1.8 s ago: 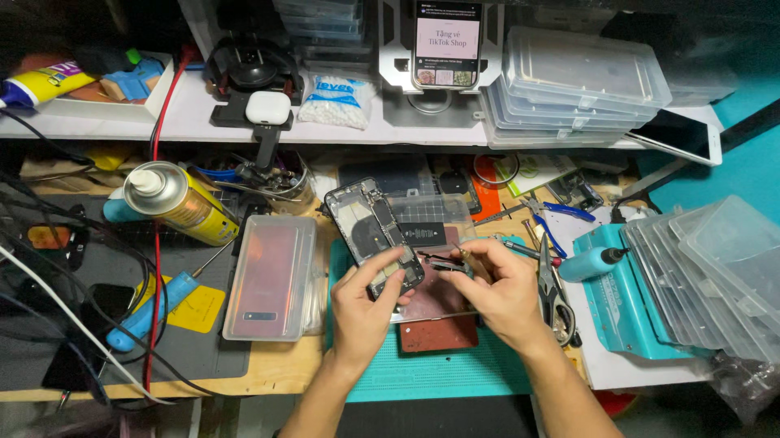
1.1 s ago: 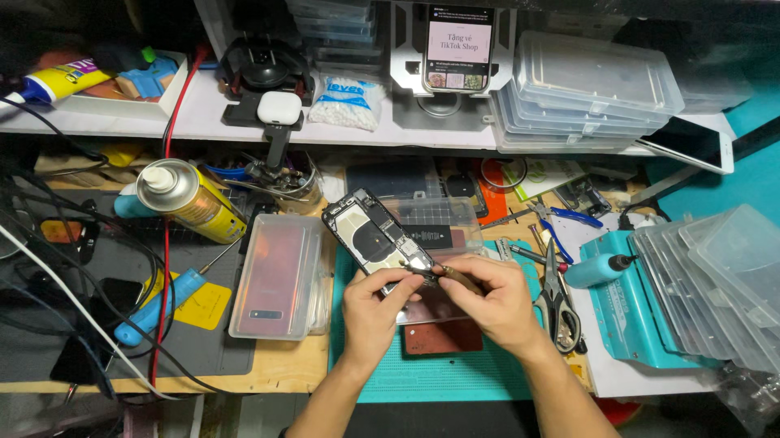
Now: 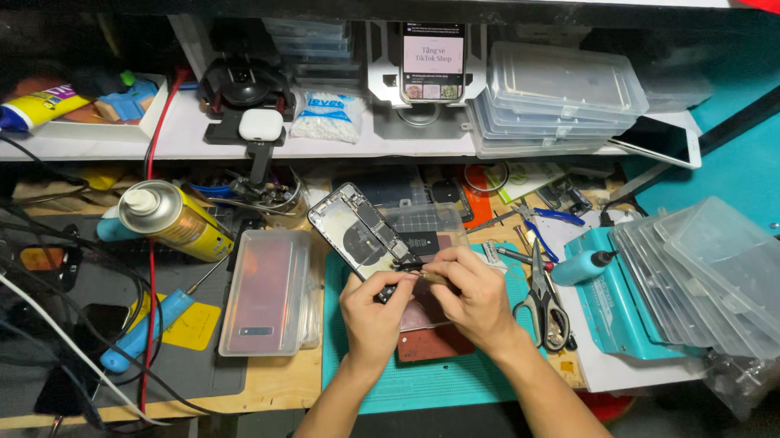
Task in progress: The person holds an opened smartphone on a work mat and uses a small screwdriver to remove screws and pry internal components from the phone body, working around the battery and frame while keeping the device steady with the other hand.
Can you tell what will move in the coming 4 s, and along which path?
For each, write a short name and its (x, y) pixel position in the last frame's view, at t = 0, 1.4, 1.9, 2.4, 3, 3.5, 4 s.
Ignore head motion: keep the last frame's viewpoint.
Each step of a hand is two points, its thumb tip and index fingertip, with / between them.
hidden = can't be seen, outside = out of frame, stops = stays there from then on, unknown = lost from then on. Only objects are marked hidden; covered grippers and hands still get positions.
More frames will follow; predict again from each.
opened smartphone chassis: (363, 236) (372, 238) (377, 240) (362, 244) (360, 238) (353, 230) (335, 235)
small brass-colored screwdriver: (434, 279) (455, 277) (450, 280) (454, 274) (454, 276) (486, 247) (434, 287)
small black phone component: (411, 266) (430, 274) (429, 273) (421, 273) (416, 279) (450, 242) (418, 303)
left hand: (410, 280)/(406, 275) (421, 283)/(416, 275) (422, 284)/(420, 276) (408, 284)/(406, 276) (400, 283)/(398, 273) (391, 267)/(383, 246) (353, 262)/(294, 232)
right hand: (434, 280)/(431, 268) (448, 285)/(445, 274) (442, 290)/(442, 275) (452, 280)/(449, 271) (429, 297)/(433, 270) (461, 254)/(465, 251) (426, 292)/(429, 288)

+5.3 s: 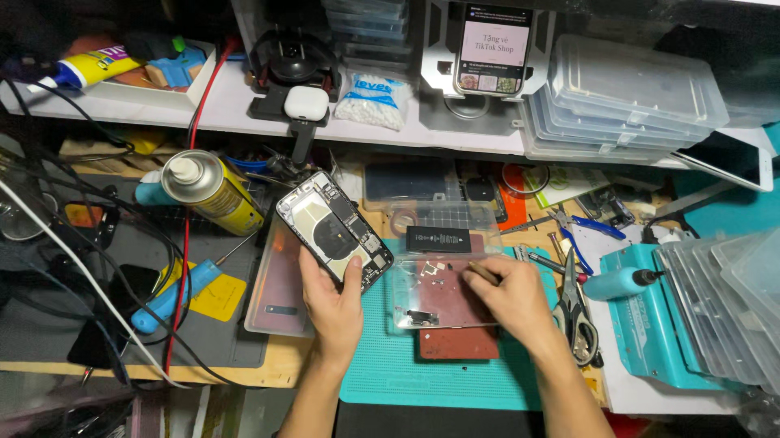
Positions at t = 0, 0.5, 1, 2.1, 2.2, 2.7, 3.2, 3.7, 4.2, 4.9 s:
opened smartphone chassis: (334, 232) (348, 235) (349, 242) (371, 246) (373, 247) (395, 249) (429, 258) (431, 262) (434, 265) (425, 270)
small brass-colored screwdriver: (484, 273) (517, 263) (523, 267) (504, 287) (506, 286) (496, 280) (491, 286) (482, 291) (483, 292) (502, 274)
flex cable with yellow tape: hidden (493, 311) (493, 311) (483, 302) (483, 301) (466, 289) (457, 286) (458, 283) (460, 292) (447, 293)
left hand: (356, 259)/(322, 228) (365, 260)/(341, 238) (365, 268)/(341, 244) (384, 272)/(362, 246) (386, 272)/(363, 245) (408, 276)/(405, 249) (459, 301)/(452, 288) (456, 296)/(451, 287) (455, 298)/(452, 293) (439, 296)/(437, 294)
right hand: (468, 276)/(477, 277) (502, 264)/(513, 269) (506, 264)/(517, 271) (493, 310)/(500, 302) (492, 309)/(502, 300) (478, 295)/(484, 289) (469, 298)/(469, 291) (473, 297)/(471, 282) (469, 299)/(473, 288) (484, 278)/(488, 286)

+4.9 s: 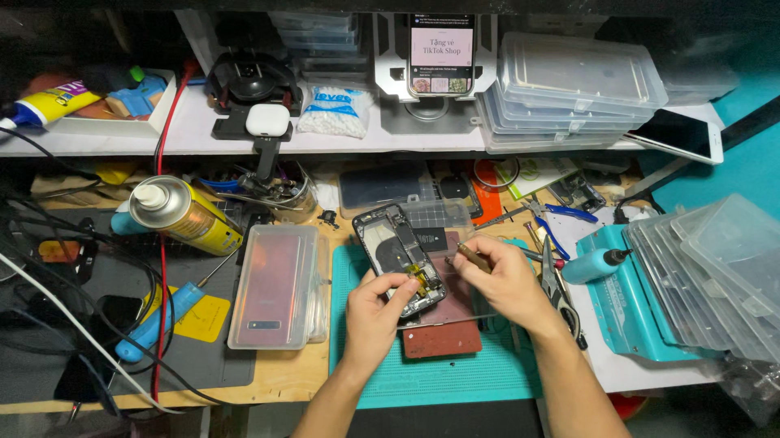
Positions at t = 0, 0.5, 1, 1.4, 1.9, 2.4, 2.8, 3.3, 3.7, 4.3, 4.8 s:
opened smartphone chassis: (399, 260) (366, 254) (373, 254) (370, 249) (366, 248) (321, 240) (350, 240) (429, 267) (435, 275) (361, 268) (401, 281)
small brass-colored screwdriver: (473, 257) (462, 262) (434, 272) (433, 277) (451, 265) (459, 283) (472, 268) (482, 260) (505, 268) (476, 308) (511, 284)
flex cable with yellow tape: (420, 280) (391, 269) (407, 270) (412, 279) (425, 266) (450, 300) (452, 316) (452, 316) (452, 316) (452, 316) (473, 277)
left hand: (414, 284)/(413, 282) (383, 279)/(384, 275) (399, 284)/(397, 274) (398, 285)/(398, 274) (394, 282)/(390, 264) (348, 264)/(348, 248) (353, 257)/(311, 211) (426, 282)/(428, 252) (427, 267)/(426, 249) (336, 267)/(354, 252) (384, 285)/(361, 249)
right hand: (456, 262)/(461, 270) (449, 268)/(448, 266) (410, 287)/(407, 268) (410, 289)/(407, 272) (432, 271)/(432, 260) (447, 295)/(448, 289) (454, 276)/(459, 274) (459, 262)/(457, 255) (489, 273)/(483, 266) (478, 323)/(469, 304) (494, 297)/(497, 287)

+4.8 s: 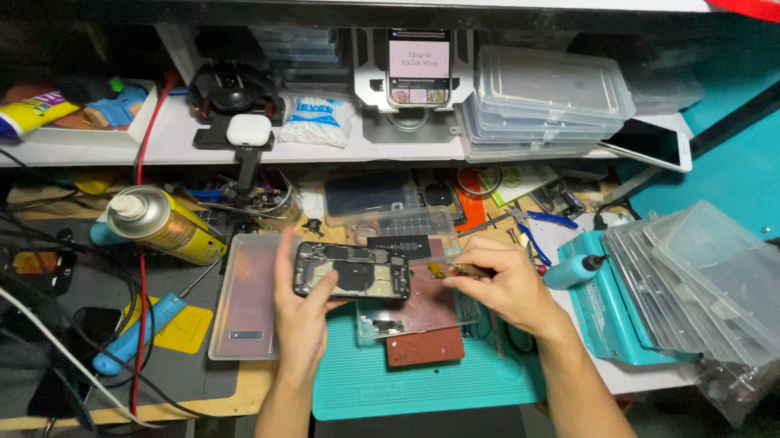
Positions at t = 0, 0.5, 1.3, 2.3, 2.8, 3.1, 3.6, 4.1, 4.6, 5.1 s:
opened smartphone chassis: (351, 271) (425, 283) (425, 276) (431, 265) stops
small brass-colored screwdriver: (469, 270) (434, 317) (432, 336) (422, 334) (422, 333) (423, 337) (423, 333) (415, 325) (415, 318) (414, 314)
flex cable with yellow tape: (440, 270) (419, 277) (411, 276) (406, 284) (402, 286) (404, 289) (406, 288) (403, 282) stops
left hand: (332, 275)/(306, 236) (398, 274)/(417, 284) (409, 277)/(414, 290) (396, 281)/(395, 238) (400, 281)/(400, 239) (397, 285)/(401, 241) (396, 282)/(397, 238) (398, 281)/(401, 240) (398, 280)/(399, 242) (393, 279)/(394, 243)
right hand: (451, 285)/(455, 275) (441, 295)/(432, 283) (434, 309)/(420, 287) (423, 308)/(413, 290) (425, 307)/(413, 290) (422, 314)/(412, 293) (422, 312)/(413, 291) (418, 305)/(405, 286) (423, 303)/(400, 281) (412, 304)/(399, 282)

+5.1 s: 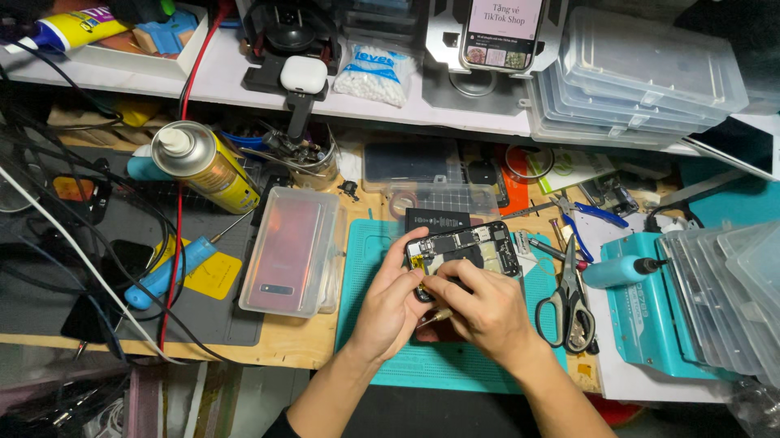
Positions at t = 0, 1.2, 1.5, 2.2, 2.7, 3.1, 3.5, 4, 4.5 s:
small brass-colored screwdriver: (439, 316) (432, 312) (439, 314) (437, 301) (442, 283) (446, 273) (445, 274) (468, 288) (447, 303)
flex cable with yellow tape: (418, 265) (417, 263) (426, 265) (430, 265) (427, 258) (429, 256) (431, 255) (452, 262) (437, 265)
left hand: (418, 271)/(425, 229) (415, 271)/(422, 229) (415, 272)/(425, 231) (411, 264)/(422, 229) (420, 268)/(429, 233) (423, 267)/(426, 231) (424, 268)/(424, 231) (433, 273)/(436, 228) (433, 274)/(438, 222)
right hand: (437, 304)/(427, 277) (444, 297)/(424, 275) (433, 298)/(424, 273) (436, 294)/(429, 273) (444, 284)/(436, 263) (450, 273)/(440, 259) (442, 277)/(434, 261) (468, 284)/(467, 267) (460, 293)/(450, 275)

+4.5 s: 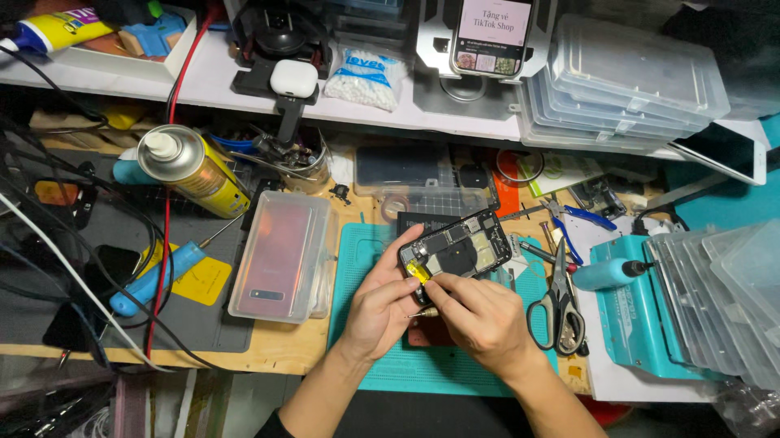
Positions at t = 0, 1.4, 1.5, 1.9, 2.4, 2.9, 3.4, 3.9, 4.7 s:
opened smartphone chassis: (455, 254) (450, 250) (452, 252) (453, 253) (454, 253) (451, 249) (457, 276) (459, 277) (451, 277)
small brass-colored screwdriver: (428, 313) (428, 304) (428, 305) (431, 302) (431, 305) (439, 317) (453, 280) (446, 298) (443, 314)
left hand: (414, 281)/(420, 227) (415, 270)/(418, 228) (416, 269)/(419, 227) (415, 267)/(420, 228) (417, 267)/(421, 228) (412, 267)/(416, 224) (416, 282)/(432, 235) (422, 278)/(433, 242) (415, 279)/(425, 244)
right hand: (442, 302)/(431, 283) (434, 296)/(423, 277) (435, 296)/(422, 278) (443, 293)/(427, 275) (441, 295)/(424, 276) (427, 295)/(424, 274) (447, 274)/(444, 250) (439, 285)/(439, 267) (441, 294)/(432, 275)

